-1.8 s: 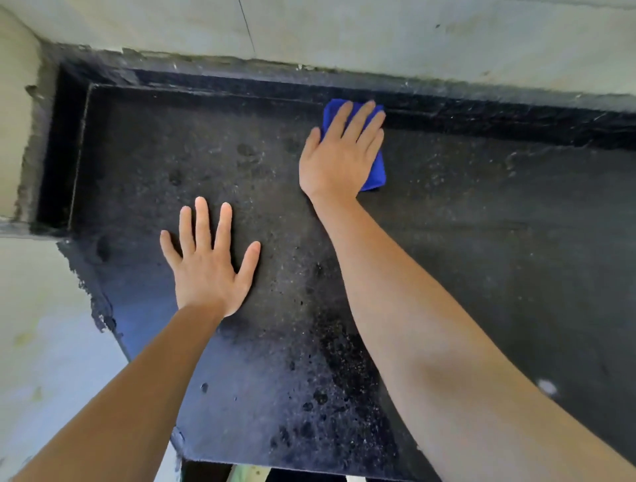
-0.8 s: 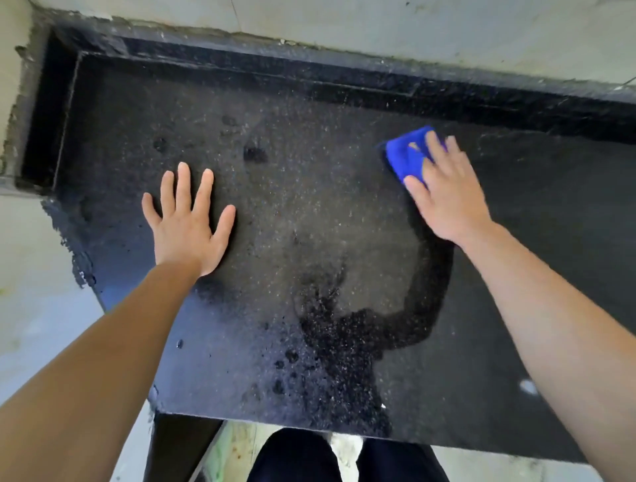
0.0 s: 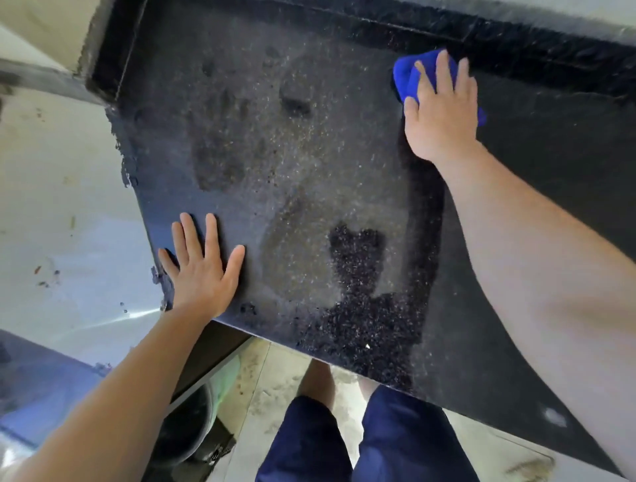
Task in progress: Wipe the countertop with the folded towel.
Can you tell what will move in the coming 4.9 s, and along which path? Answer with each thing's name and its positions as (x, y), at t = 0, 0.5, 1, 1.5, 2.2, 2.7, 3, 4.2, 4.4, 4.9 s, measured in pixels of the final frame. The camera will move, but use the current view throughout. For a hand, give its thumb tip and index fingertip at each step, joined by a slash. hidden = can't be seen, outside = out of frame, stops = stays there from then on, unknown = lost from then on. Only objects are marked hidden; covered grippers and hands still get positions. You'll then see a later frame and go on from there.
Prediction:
folded blue towel: (435, 87) (417, 264) (341, 336) (374, 229) (318, 71) (276, 222) (280, 55) (207, 27) (170, 2) (287, 26)
left hand: (239, 247)/(209, 217) (228, 247)/(209, 217) (198, 256)/(195, 229) (150, 276)/(133, 246) (192, 175)/(165, 150) (191, 175)/(164, 153) (191, 174)/(165, 152) (158, 157)/(131, 118) stops
right hand: (413, 99)/(430, 66) (406, 288)/(398, 252) (313, 337)/(337, 308) (354, 242)/(374, 212) (313, 93)/(313, 63) (280, 244)/(256, 228) (268, 75)/(267, 48) (200, 46)/(218, 29) (161, 20)/outside (285, 46)/(297, 22)

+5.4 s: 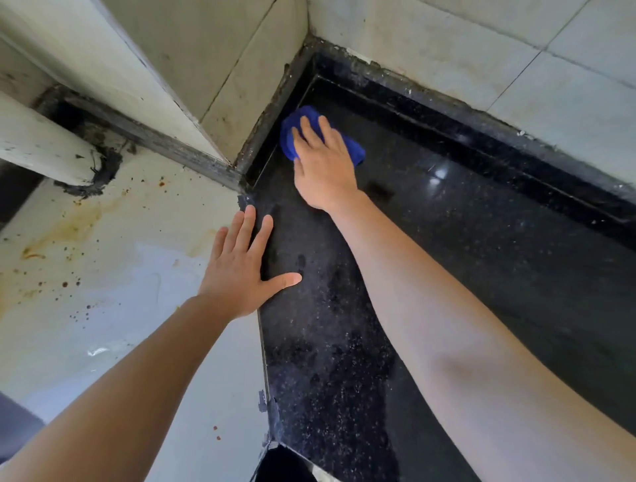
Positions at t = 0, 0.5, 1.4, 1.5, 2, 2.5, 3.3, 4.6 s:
folded blue towel: (316, 139) (364, 188) (298, 289) (325, 336) (291, 243) (297, 290) (332, 384) (224, 452)
left hand: (299, 272)/(266, 212) (299, 273)/(267, 213) (236, 330)/(227, 303) (237, 327)/(228, 300) (242, 333)/(227, 298) (219, 382)/(198, 347) (237, 434)/(202, 399) (108, 450)/(85, 413)
right hand: (298, 158)/(300, 125) (360, 209)/(351, 187) (300, 314)/(278, 288) (332, 365)/(301, 340) (288, 272)/(272, 240) (296, 315)/(281, 284) (342, 413)/(313, 386) outside/(202, 454)

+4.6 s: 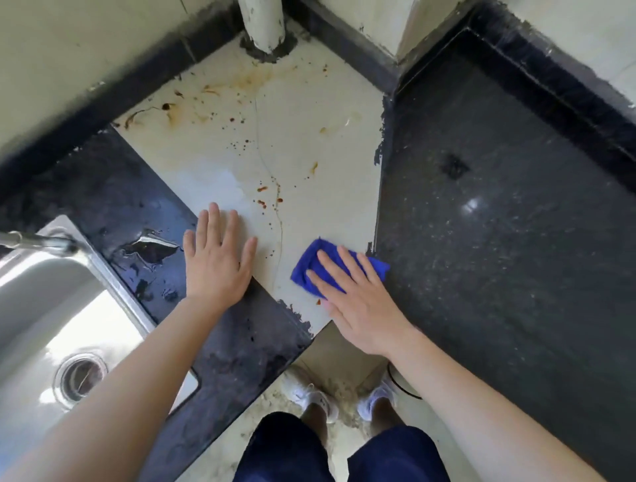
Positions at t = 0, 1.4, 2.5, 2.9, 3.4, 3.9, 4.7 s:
folded blue towel: (335, 271) (295, 135) (443, 97) (348, 145) (287, 76) (302, 63) (307, 40)
left hand: (251, 237)/(230, 213) (224, 169)/(206, 162) (252, 166)/(213, 154) (249, 166)/(216, 153) (219, 160)/(188, 146) stops
right hand: (328, 299)/(314, 271) (284, 155)/(280, 131) (422, 99)/(435, 83) (341, 162)/(334, 141) (273, 94)/(270, 69) (283, 76)/(286, 52) (292, 53)/(293, 39)

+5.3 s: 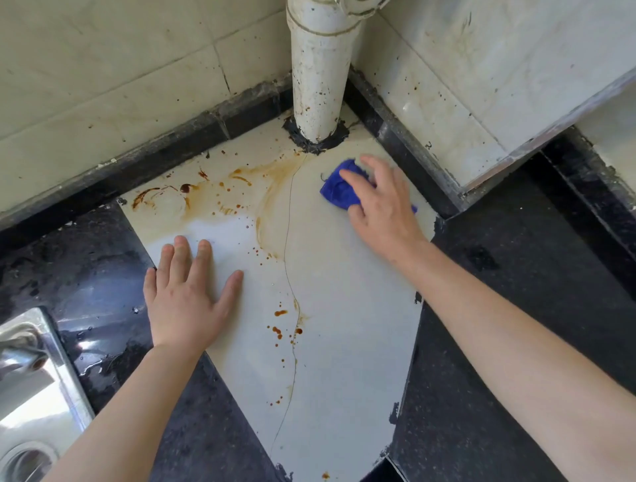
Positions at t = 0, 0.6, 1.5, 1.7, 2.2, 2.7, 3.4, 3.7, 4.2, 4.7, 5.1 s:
folded blue towel: (359, 191) (364, 157) (323, 254) (317, 255) (328, 232) (361, 200) (319, 176) (257, 203) (243, 211) (227, 193) (218, 160)
left hand: (234, 272)/(200, 243) (234, 272)/(201, 241) (234, 272)/(201, 242) (233, 272)/(201, 242) (222, 268)/(204, 242) (181, 307)/(183, 295) (201, 281)/(162, 242) stops
right hand: (361, 206)/(350, 175) (358, 187)/(363, 156) (320, 255)/(336, 226) (316, 260)/(324, 237) (320, 242)/(322, 213) (365, 208)/(364, 184) (306, 185)/(310, 163) (257, 205)/(258, 185) (255, 230)/(238, 193) (216, 206)/(245, 167) (197, 174)/(238, 151)

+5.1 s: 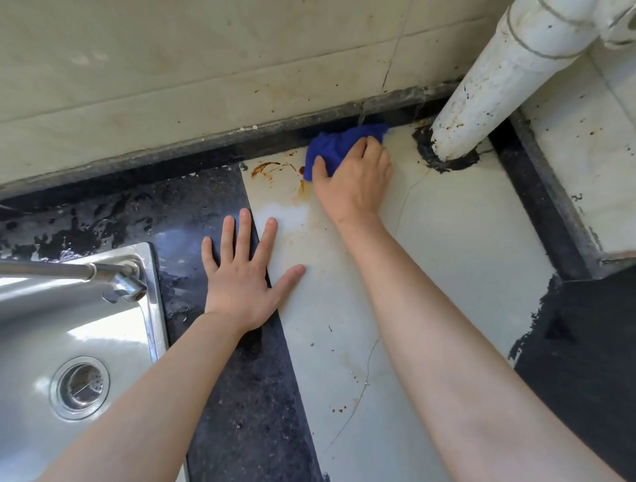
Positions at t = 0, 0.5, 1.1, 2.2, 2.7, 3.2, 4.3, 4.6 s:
folded blue towel: (343, 152) (387, 158) (382, 137) (397, 149) (384, 172) (306, 194) (216, 181) (159, 221)
left hand: (298, 262)/(269, 215) (298, 266)/(268, 216) (297, 265)/(267, 216) (298, 265)/(268, 217) (283, 267)/(257, 217) (204, 319)/(184, 290) (204, 380)/(170, 327) (203, 380)/(171, 327)
right hand: (321, 160)/(363, 148) (362, 162)/(396, 150) (362, 141)/(403, 127) (387, 161)/(406, 145) (360, 180)/(391, 161) (288, 209)/(313, 183) (210, 188)/(227, 173) (158, 222)/(163, 202)

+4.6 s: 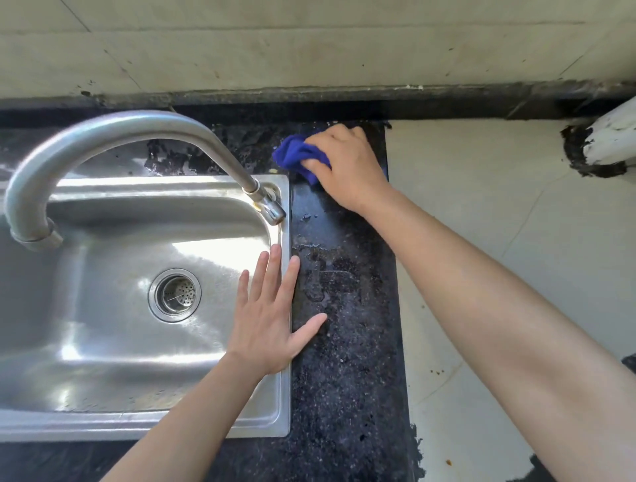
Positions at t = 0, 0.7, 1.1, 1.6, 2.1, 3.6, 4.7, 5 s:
folded blue towel: (306, 158) (373, 127) (325, 127) (267, 138) (338, 218) (312, 154) (332, 348) (340, 231)
left hand: (320, 311)/(294, 258) (322, 309)/(295, 256) (321, 308)/(294, 256) (321, 309)/(294, 257) (321, 309)/(294, 255) (322, 312)/(287, 254) (273, 380)/(257, 339) (271, 378)/(251, 335)
right hand: (309, 158)/(312, 141) (368, 131)/(380, 124) (323, 133)/(327, 114) (265, 145)/(268, 127) (331, 228)/(340, 213) (304, 169)/(305, 154) (332, 366)/(330, 338) (321, 247)/(328, 218)

